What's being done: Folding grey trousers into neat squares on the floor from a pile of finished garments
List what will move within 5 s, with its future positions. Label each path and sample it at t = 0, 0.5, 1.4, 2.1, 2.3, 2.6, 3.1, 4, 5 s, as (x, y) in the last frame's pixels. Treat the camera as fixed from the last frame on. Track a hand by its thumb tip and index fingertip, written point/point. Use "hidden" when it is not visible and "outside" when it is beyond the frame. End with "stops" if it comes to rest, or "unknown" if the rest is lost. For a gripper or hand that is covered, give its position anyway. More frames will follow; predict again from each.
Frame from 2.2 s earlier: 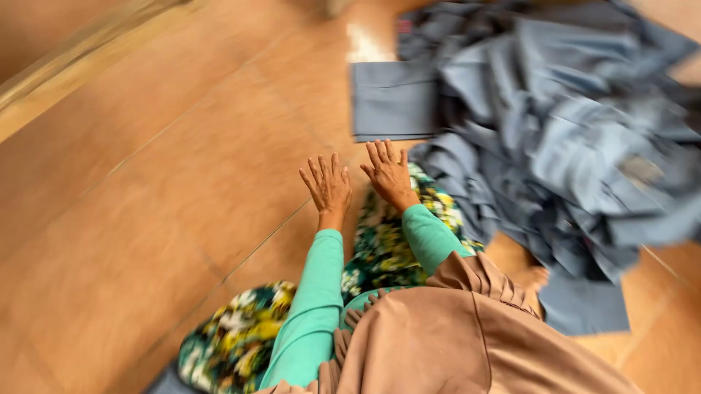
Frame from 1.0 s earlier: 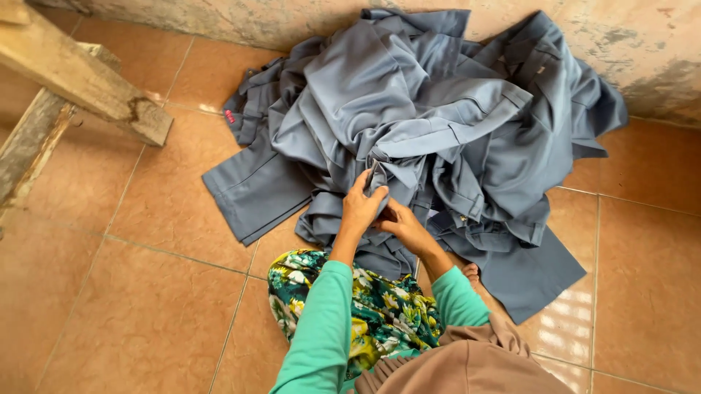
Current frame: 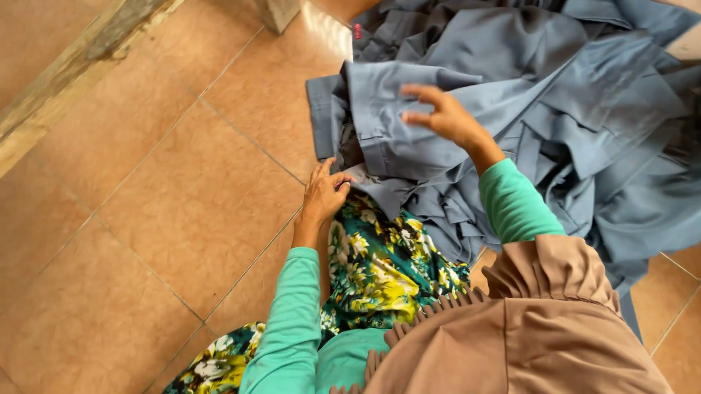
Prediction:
grey trousers: (460, 120) (453, 121) (411, 143) (367, 153) (336, 169) (283, 205) (239, 255) (174, 325) (139, 338)
left hand: (348, 185)/(352, 181) (360, 202)/(361, 198) (266, 197)/(274, 199) (237, 225)/(236, 230) (206, 259)/(212, 266) (178, 324)/(169, 343) (228, 305)/(252, 307) (209, 309)/(246, 304) (107, 384)/(135, 353)
right hand: (400, 119)/(400, 89) (405, 166)/(404, 151) (313, 196)/(317, 199) (320, 217)/(321, 214) (315, 230)/(316, 228) (268, 275)/(269, 274) (245, 313)/(251, 312) (254, 303)/(259, 304) (256, 265)/(230, 276)

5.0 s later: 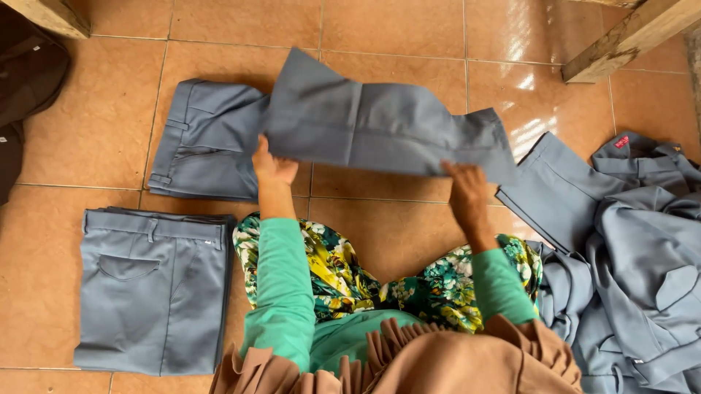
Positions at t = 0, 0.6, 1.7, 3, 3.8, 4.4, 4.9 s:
grey trousers: (334, 129) (317, 145) (325, 145) (315, 145) (315, 145) (311, 151) (308, 151)
left hand: (255, 130)/(274, 133) (335, 169)/(330, 155) (357, 186)/(354, 163) (407, 170)/(412, 150) (378, 136)/(377, 118) (380, 168)/(371, 151) (373, 167)/(366, 156)
right hand: (457, 174)/(441, 161) (456, 194)/(477, 189) (468, 198)/(477, 199) (426, 162)/(435, 146) (449, 157)/(460, 144) (472, 194)/(493, 198) (465, 192)/(486, 196)

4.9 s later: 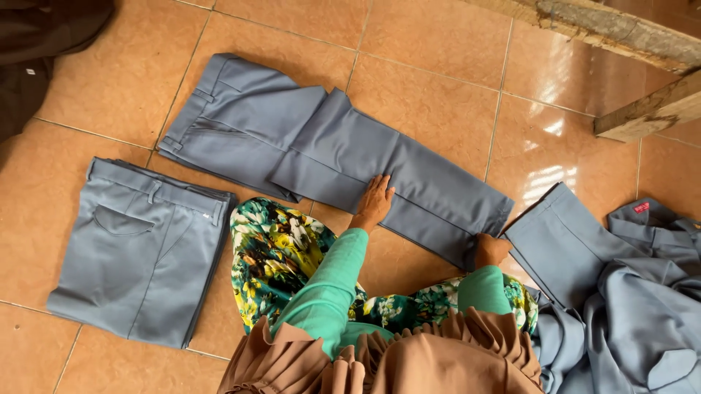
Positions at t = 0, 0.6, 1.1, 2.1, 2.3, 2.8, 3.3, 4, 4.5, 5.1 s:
grey trousers: (332, 159) (382, 190) (354, 174) (346, 171) (341, 164) (343, 163) (338, 160) (362, 155) (359, 159) (365, 164)
left hand: (393, 188)/(387, 176) (454, 221)/(449, 210) (372, 176)/(391, 182) (356, 199)/(351, 187) (315, 144)/(317, 143) (276, 83)/(263, 84) (239, 109)/(218, 102) (247, 152)/(231, 145) (319, 160)/(320, 153) (364, 207)/(364, 197)
right hand: (480, 234)/(499, 242) (591, 228)/(597, 202) (397, 190)/(419, 167) (411, 194)/(422, 175) (353, 158)/(353, 142) (347, 129)/(357, 111) (356, 140)/(362, 125) (329, 178)/(334, 155) (424, 201)/(423, 190) (471, 235)/(473, 227)

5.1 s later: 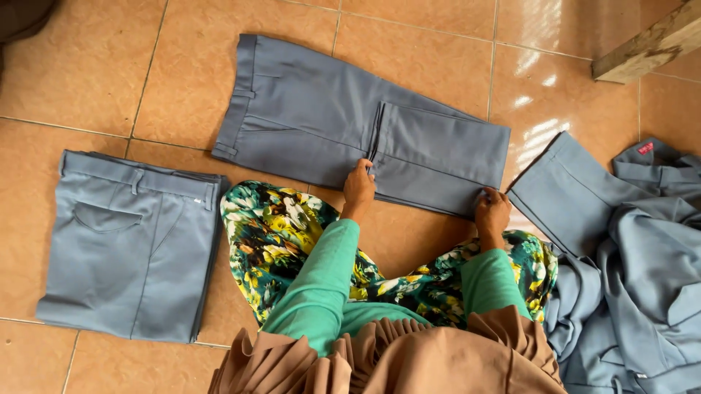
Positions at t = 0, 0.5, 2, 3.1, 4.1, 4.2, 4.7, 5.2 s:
grey trousers: (367, 131) (373, 135) (409, 152) (425, 146) (425, 146) (425, 146) (428, 162) (371, 166)
left hand: (370, 177)/(370, 167) (374, 199)/(372, 174) (360, 166)/(357, 147) (417, 151)/(423, 130) (370, 129)/(357, 106) (364, 151)/(344, 134) (380, 173)/(352, 176) (366, 151)/(344, 144)
right hand: (483, 198)/(484, 189) (522, 181)/(518, 174) (423, 187)/(435, 166) (420, 139)/(430, 123) (462, 132)/(480, 115) (441, 150)/(456, 133) (406, 237)/(424, 187) (421, 227)/(414, 224)

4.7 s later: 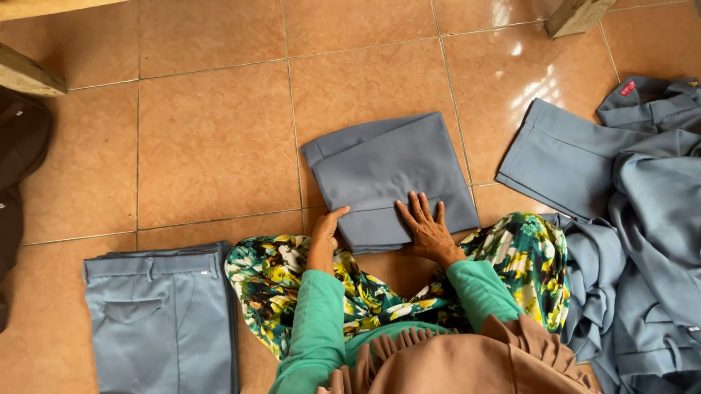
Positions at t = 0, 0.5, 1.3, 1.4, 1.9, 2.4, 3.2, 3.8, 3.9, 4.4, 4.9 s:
grey trousers: (391, 181) (331, 207) (363, 163) (364, 164) (364, 165) (364, 165) (367, 175) (363, 188) (364, 189) (342, 172) (130, 292)
left hand: (354, 204)/(334, 213) (314, 199)/(297, 197) (330, 205)/(318, 215) (308, 209)/(294, 212) (389, 192)/(384, 171) (323, 169)/(308, 154) (398, 224)/(397, 238) (376, 242)/(362, 243) (374, 238)/(359, 240) (292, 223)/(296, 214) (147, 387)/(132, 386)
right hand: (398, 255)/(399, 203) (410, 241)/(404, 240) (420, 199)/(420, 188) (423, 203)/(424, 192) (395, 176)/(404, 156) (392, 180)/(401, 160) (415, 217)/(418, 214) (420, 153)/(435, 161) (421, 155)/(431, 160) (396, 120)/(397, 122) (167, 225)/(181, 215)

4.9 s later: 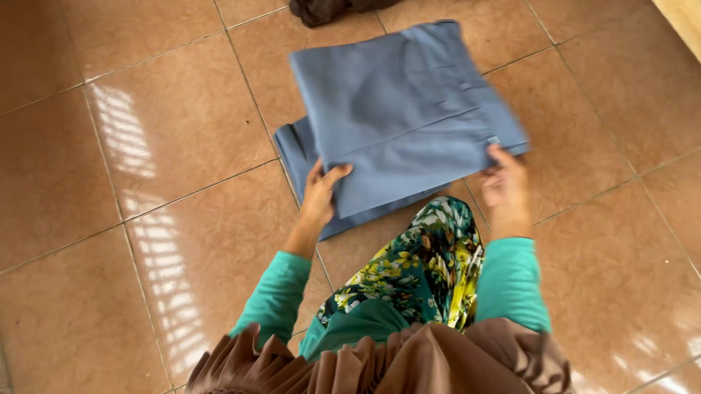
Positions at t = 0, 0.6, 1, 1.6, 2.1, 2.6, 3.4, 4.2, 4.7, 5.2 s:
grey trousers: (403, 118) (352, 156) (346, 159) (346, 150) (346, 150) (346, 150) (346, 150) hidden hidden hidden
left hand: (349, 171)/(336, 152) (312, 207)/(303, 198) (312, 206)/(284, 194) (335, 200)/(325, 177) (348, 193)/(337, 170) (420, 175)/(418, 149) (563, 308)/(572, 285) outside outside outside
right hand: (492, 140)/(495, 145) (428, 176)/(443, 168) (426, 181)/(439, 175) (409, 185)/(420, 161) (412, 187)/(425, 163) (435, 188)/(458, 168) (563, 330)/(596, 335) outside outside outside

